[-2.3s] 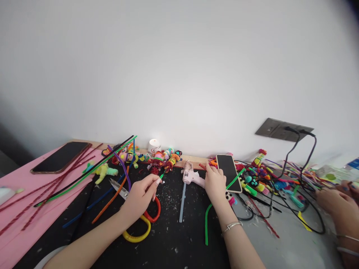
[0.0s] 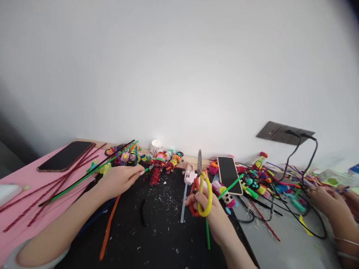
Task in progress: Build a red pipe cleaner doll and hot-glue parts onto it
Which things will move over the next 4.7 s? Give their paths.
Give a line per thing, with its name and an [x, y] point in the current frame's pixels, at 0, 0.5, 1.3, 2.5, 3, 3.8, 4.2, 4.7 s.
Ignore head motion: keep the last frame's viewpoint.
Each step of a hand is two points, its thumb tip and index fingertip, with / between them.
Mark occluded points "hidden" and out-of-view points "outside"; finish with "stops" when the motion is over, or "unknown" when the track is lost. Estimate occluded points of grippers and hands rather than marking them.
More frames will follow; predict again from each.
red and yellow handled scissors: [200, 191] [192, 186] [189, 194] [182, 213] [181, 216] stops
short green pipe cleaner piece: [146, 170] [163, 186] [156, 185] [158, 192] stops
left hand: [141, 173]/[144, 175] [161, 187]/[158, 197] [155, 186]/[150, 198] [157, 191]/[153, 202] stops
right hand: [194, 192]/[193, 204] [186, 184]/[180, 188] [178, 211]/[180, 197] [176, 218]/[176, 233] [177, 226]/[176, 233] [176, 230]/[184, 232] [173, 232]/[183, 234] [172, 230]/[180, 235]

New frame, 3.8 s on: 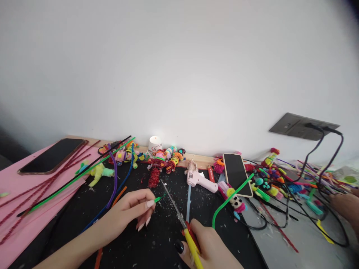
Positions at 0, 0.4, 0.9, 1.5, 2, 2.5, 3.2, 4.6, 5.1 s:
red and yellow handled scissors: [186, 232] [185, 233] [185, 232] [186, 229] [186, 228] [188, 227] [201, 224] [185, 226] [185, 228]
short green pipe cleaner piece: [157, 200] [158, 201] [158, 201] [159, 199] [159, 200] [159, 200] [156, 192] [160, 196] [160, 197]
left hand: [156, 200]/[151, 213] [156, 202]/[151, 214] [157, 201]/[151, 214] [159, 200]/[154, 212] [159, 200]/[155, 211] [160, 199]/[156, 209] [156, 192]/[154, 201] [159, 196]/[157, 206] [160, 197]/[157, 207]
right hand: [179, 246]/[189, 248] [176, 249]/[188, 251] [175, 246]/[184, 250] [178, 236]/[180, 251] [182, 238]/[177, 234] [190, 224]/[184, 255] [194, 216]/[196, 243] [178, 233]/[172, 232] [176, 223]/[181, 258]

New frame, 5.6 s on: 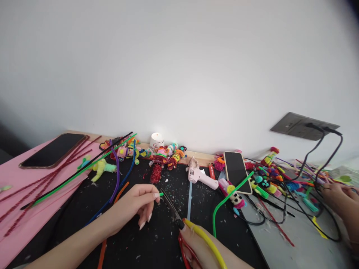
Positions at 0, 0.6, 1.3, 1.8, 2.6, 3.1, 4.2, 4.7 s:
red and yellow handled scissors: [188, 229] [175, 232] [138, 229] [142, 233] stops
short green pipe cleaner piece: [161, 194] [142, 172] [133, 167] [132, 170] [131, 177] stops
short black pipe cleaner piece: hidden [141, 208] [141, 208] [141, 208] hidden hidden [176, 193] [175, 192]
left hand: [161, 193]/[158, 202] [140, 175]/[140, 180] [133, 167]/[136, 163] [142, 175]/[148, 170] [165, 187]/[173, 185] [170, 190]/[177, 188] [169, 192]/[173, 193] [170, 192]/[173, 194]
right hand: [182, 220]/[181, 255] [180, 244]/[185, 252] [142, 253]/[151, 225] [189, 195]/[183, 195] [187, 188]/[182, 190] [186, 196]/[183, 197] [180, 191]/[175, 190] [179, 191]/[174, 191]

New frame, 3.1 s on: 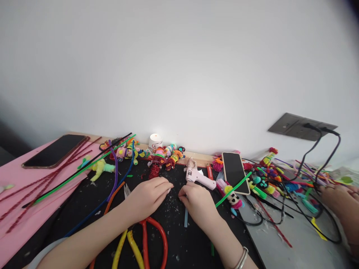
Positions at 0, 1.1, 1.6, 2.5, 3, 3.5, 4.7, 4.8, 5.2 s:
short black pipe cleaner piece: hidden [171, 191] [170, 191] [170, 190] [169, 189] [169, 190] [169, 187] [169, 186] [169, 183]
left hand: [167, 190]/[174, 188] [166, 191]/[171, 193] [166, 191]/[170, 193] [165, 191]/[167, 194] [165, 191]/[166, 195] [166, 190]/[163, 197] [165, 187]/[164, 192] [165, 187]/[164, 192] [166, 185]/[170, 181]
right hand: [183, 196]/[181, 197] [177, 191]/[172, 189] [176, 191]/[171, 191] [175, 191]/[170, 192] [174, 191]/[171, 196] [174, 191]/[172, 200] [173, 189]/[171, 197] [173, 189]/[171, 197] [175, 187]/[171, 192]

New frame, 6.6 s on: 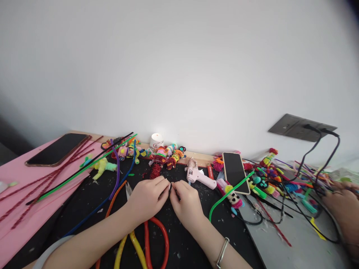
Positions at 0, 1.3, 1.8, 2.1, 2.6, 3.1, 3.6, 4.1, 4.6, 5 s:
left hand: [167, 186]/[168, 190] [160, 181]/[166, 178] [158, 187]/[162, 188] [158, 185]/[161, 188] [155, 185]/[161, 187] [156, 187]/[160, 188] [162, 195]/[156, 197] [159, 190]/[157, 194] [156, 195]/[158, 195] [156, 192]/[158, 194]
right hand: [174, 188]/[172, 197] [181, 187]/[174, 186] [182, 187]/[175, 189] [183, 187]/[174, 188] [183, 188]/[177, 184] [180, 189]/[175, 181] [178, 189]/[176, 190] [180, 185]/[175, 188] stops

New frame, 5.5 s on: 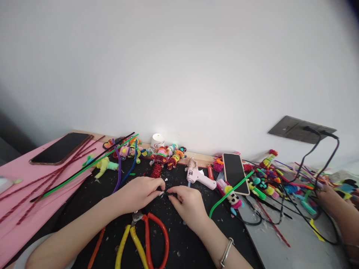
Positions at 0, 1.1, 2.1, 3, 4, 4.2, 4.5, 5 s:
short black pipe cleaner piece: [165, 192] [169, 189] [168, 190] [168, 190] [169, 187] stops

